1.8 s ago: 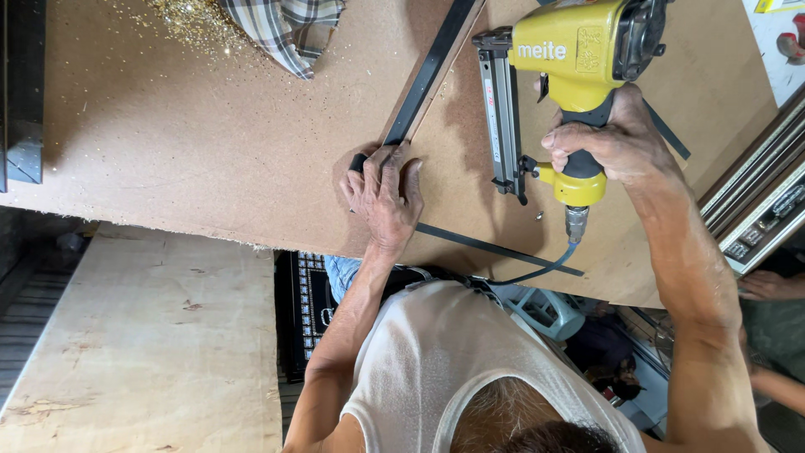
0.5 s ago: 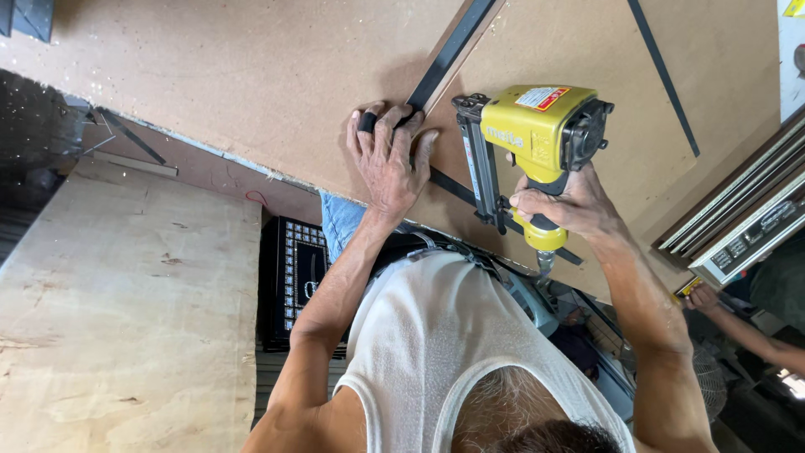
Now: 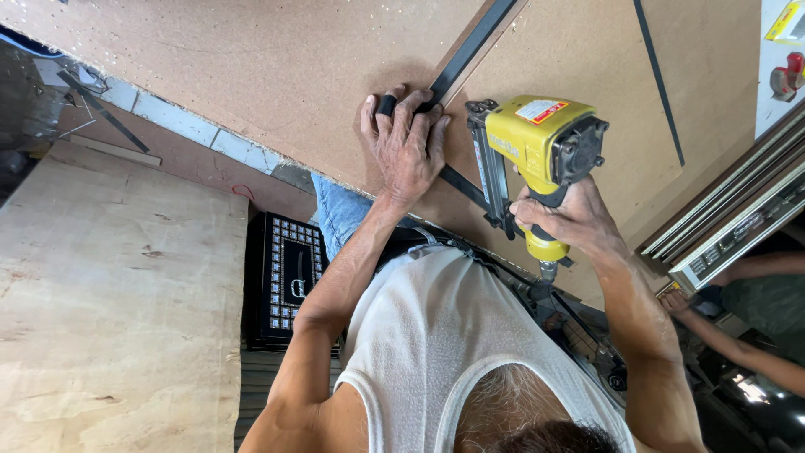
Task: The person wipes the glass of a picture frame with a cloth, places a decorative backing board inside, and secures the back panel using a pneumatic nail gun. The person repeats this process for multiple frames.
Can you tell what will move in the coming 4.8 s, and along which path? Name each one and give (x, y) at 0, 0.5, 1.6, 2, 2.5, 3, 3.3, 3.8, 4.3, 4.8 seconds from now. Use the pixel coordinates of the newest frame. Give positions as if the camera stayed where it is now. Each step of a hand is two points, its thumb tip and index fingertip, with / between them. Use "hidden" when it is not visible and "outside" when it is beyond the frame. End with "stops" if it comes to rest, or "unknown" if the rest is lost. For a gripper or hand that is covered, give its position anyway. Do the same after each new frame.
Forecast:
yellow pneumatic nail gun: (535, 161) (510, 234) (500, 276) (544, 280) (542, 277) (548, 280) (550, 279) (567, 292) (584, 310) (589, 307)
gold picture frame with sword artwork and back panel: (566, 76) (560, 153) (503, 171) (506, 184) (505, 182) (504, 187) (504, 188) (507, 188) (486, 155) (483, 154)
left hand: (445, 120)/(437, 111) (428, 155)/(446, 138) (469, 210)/(534, 172) (464, 212)/(528, 179) (469, 216)/(532, 181) (464, 212)/(530, 179) (467, 208)/(532, 181) (477, 211)/(537, 183) (519, 239)/(551, 225) (519, 237)/(551, 225)
right hand: (516, 210)/(520, 174) (489, 263)/(494, 256) (482, 307)/(487, 301) (509, 306)/(511, 296) (507, 303)/(509, 298) (507, 301)/(511, 294) (507, 299)/(511, 290) (524, 309)/(530, 293) (543, 320)/(548, 300) (549, 318)/(554, 299)

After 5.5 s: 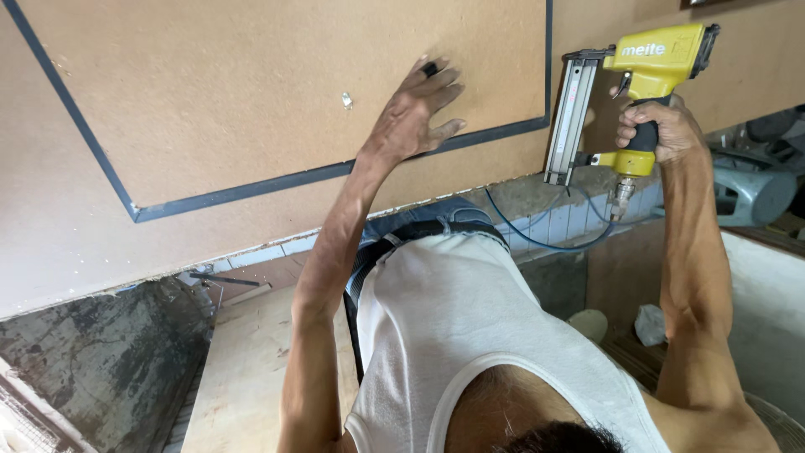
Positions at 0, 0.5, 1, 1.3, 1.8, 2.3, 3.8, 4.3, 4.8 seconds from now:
yellow pneumatic nail gun: (635, 94) (592, 61) stops
gold picture frame with sword artwork and back panel: (302, 63) (310, 40) (349, 54) (431, 75) outside outside hidden hidden hidden
left hand: (453, 125)/(453, 86) (126, 57)/(49, 57) outside/(26, 63) (200, 169)/(243, 154) outside outside outside outside outside
right hand: (634, 115)/(623, 97) (520, 43)/(550, 21) (699, 98)/(686, 77) (677, 171)/(670, 169) (621, 185)/(621, 194) outside (90, 28)/(89, 19) outside unknown

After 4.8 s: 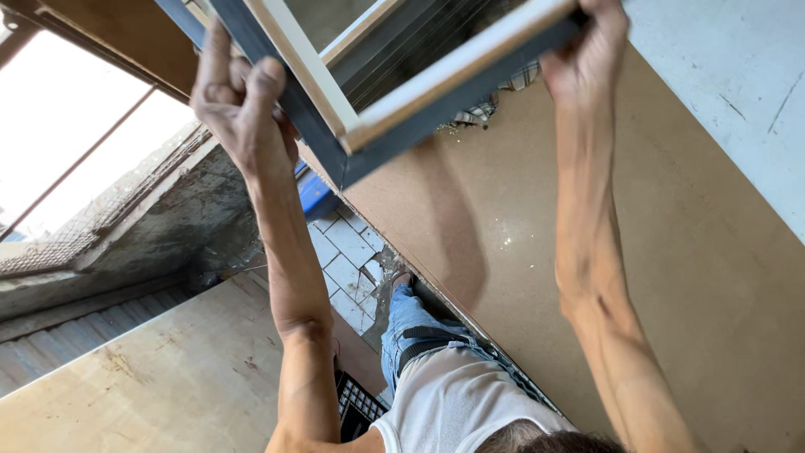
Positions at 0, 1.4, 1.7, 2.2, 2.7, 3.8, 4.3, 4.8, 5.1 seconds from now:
black-backed picture frame with glass: (390, 38) (619, 332) (622, 330) (617, 330) (622, 334) (610, 309) (622, 317) (632, 329) (632, 329)
plaid cloth: (491, 103) hidden hidden hidden hidden hidden hidden hidden (646, 329)
left hand: (275, 61)/(231, 7) (495, 210)/(492, 210) (515, 206)/(508, 193) (485, 226)/(483, 218) (478, 234)/(479, 229) unknown

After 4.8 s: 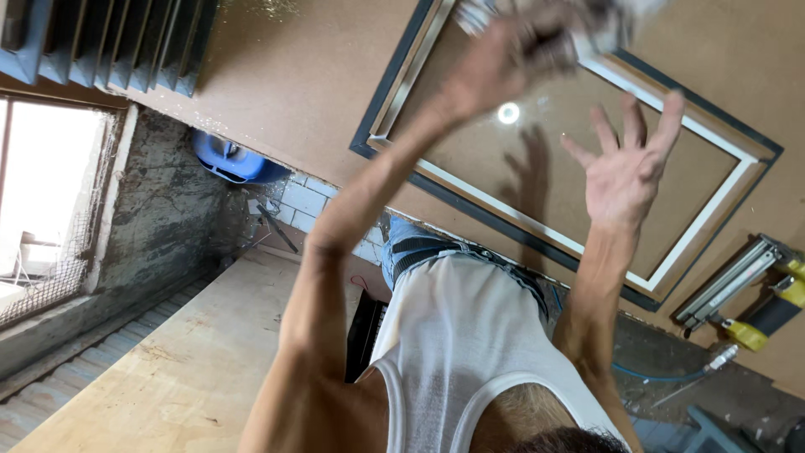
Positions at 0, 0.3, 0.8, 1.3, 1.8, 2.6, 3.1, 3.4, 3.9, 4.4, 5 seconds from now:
black-backed picture frame with glass: (560, 145) (560, 145) (563, 129) (553, 137) (557, 153) (548, 165) (544, 161) (548, 159) (540, 168) (536, 157) (540, 159)
plaid cloth: hidden (601, 141) (668, 160) (441, 88) (493, 150) (499, 156) (575, 197) (441, 119) (522, 136) (577, 251) (648, 193)
right hand: (639, 167)/(657, 110) (641, 150)/(643, 123) (618, 181)/(664, 142) (431, 110)/(440, 56) (493, 194)/(484, 180) (464, 188)/(488, 153) (526, 203)/(569, 164) (411, 142)/(443, 96) (533, 109)/(579, 107) (578, 233)/(623, 252) (620, 197)/(667, 154)

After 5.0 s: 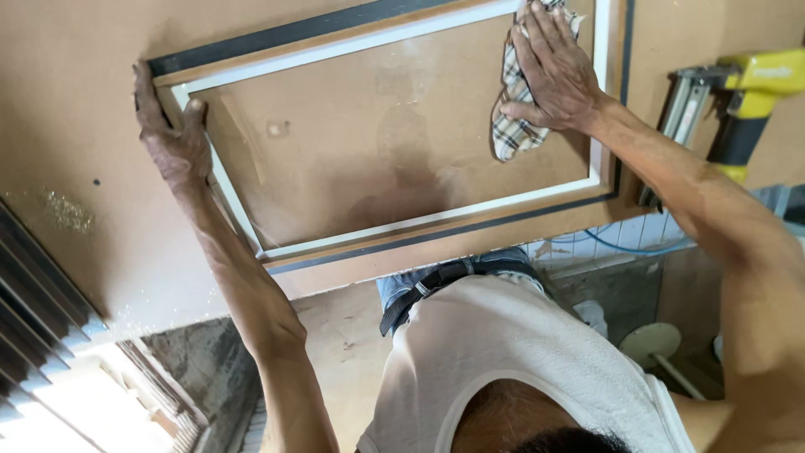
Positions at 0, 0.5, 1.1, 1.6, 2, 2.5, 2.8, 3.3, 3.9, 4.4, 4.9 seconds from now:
black-backed picture frame with glass: (402, 132) (403, 132) (400, 129) (400, 129) (400, 129) (391, 117) (375, 127) (415, 125) (400, 135) (432, 99) (432, 99)
plaid cloth: (526, 86) (291, 135) (527, 116) (532, 114) (524, 113) (505, 117) (317, 139) (283, 206) (544, 134) (321, 162) (136, 230)
left hand: (200, 105)/(140, 64) (201, 97)/(150, 66) (456, 127)/(409, 71) (473, 122)/(425, 61) (483, 100)/(450, 27) (235, 181)/(198, 164) (232, 188)/(214, 161) (218, 206)/(201, 169) (233, 205)/(196, 180) (260, 177)/(202, 157) (183, 221)/(155, 211)
right hand: (503, 109)/(519, 29) (293, 178)/(260, 112) (498, 136)/(538, 67) (505, 133)/(542, 66) (514, 115)/(550, 51) (498, 114)/(524, 41) (336, 123)/(310, 57) (285, 228)/(268, 175) (524, 116)/(573, 56) (332, 145)/(307, 94) (275, 220)/(260, 171)

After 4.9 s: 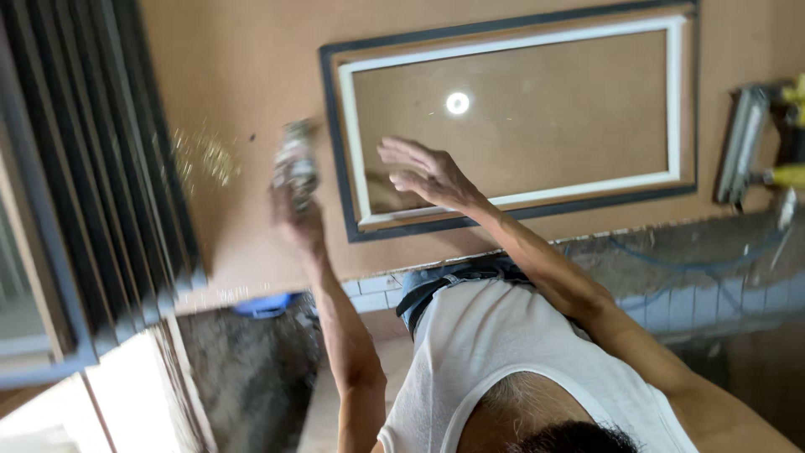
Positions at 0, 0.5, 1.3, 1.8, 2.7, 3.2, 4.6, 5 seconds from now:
plaid cloth: (297, 164) (278, 152) stops
black decorative backing board with sword: hidden (545, 402) (564, 445) (549, 439) outside outside (542, 127) (532, 110)
left hand: (302, 193)/(289, 175) (407, 152)/(393, 128) (564, 350)/(569, 349) (543, 334)/(553, 328) (747, 316)/(782, 301) (633, 52)/(655, 25) (355, 145)/(335, 128) (362, 136)/(343, 118)
right hand: (398, 180)/(390, 144) (583, 309)/(579, 303) (527, 430)/(537, 444) (516, 412)/(518, 416) outside outside (696, 128)/(705, 89) (684, 115)/(692, 82)

